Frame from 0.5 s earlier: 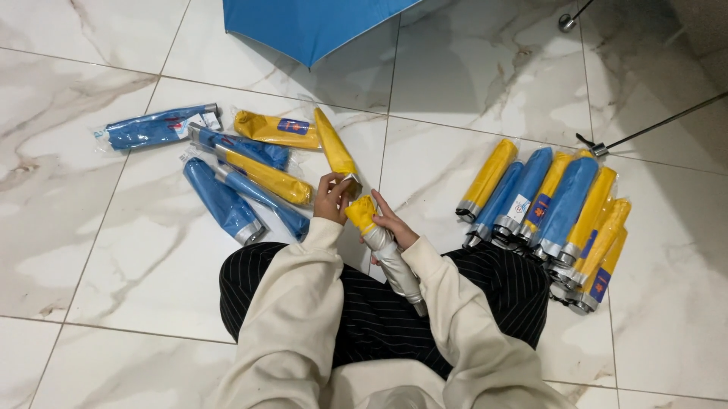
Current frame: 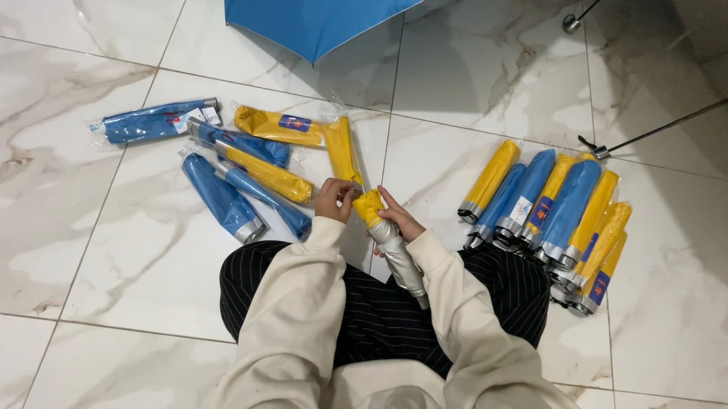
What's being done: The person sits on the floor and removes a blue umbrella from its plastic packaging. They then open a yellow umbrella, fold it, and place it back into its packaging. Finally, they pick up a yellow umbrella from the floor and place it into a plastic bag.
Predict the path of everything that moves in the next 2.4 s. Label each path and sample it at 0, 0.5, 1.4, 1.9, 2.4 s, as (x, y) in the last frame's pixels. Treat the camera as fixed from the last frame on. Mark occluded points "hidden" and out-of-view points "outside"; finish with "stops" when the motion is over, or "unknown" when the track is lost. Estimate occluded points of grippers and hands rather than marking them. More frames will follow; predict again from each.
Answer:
yellow umbrella sleeve in clear plastic: (342, 152) (349, 151) (361, 150) (372, 146) (365, 148)

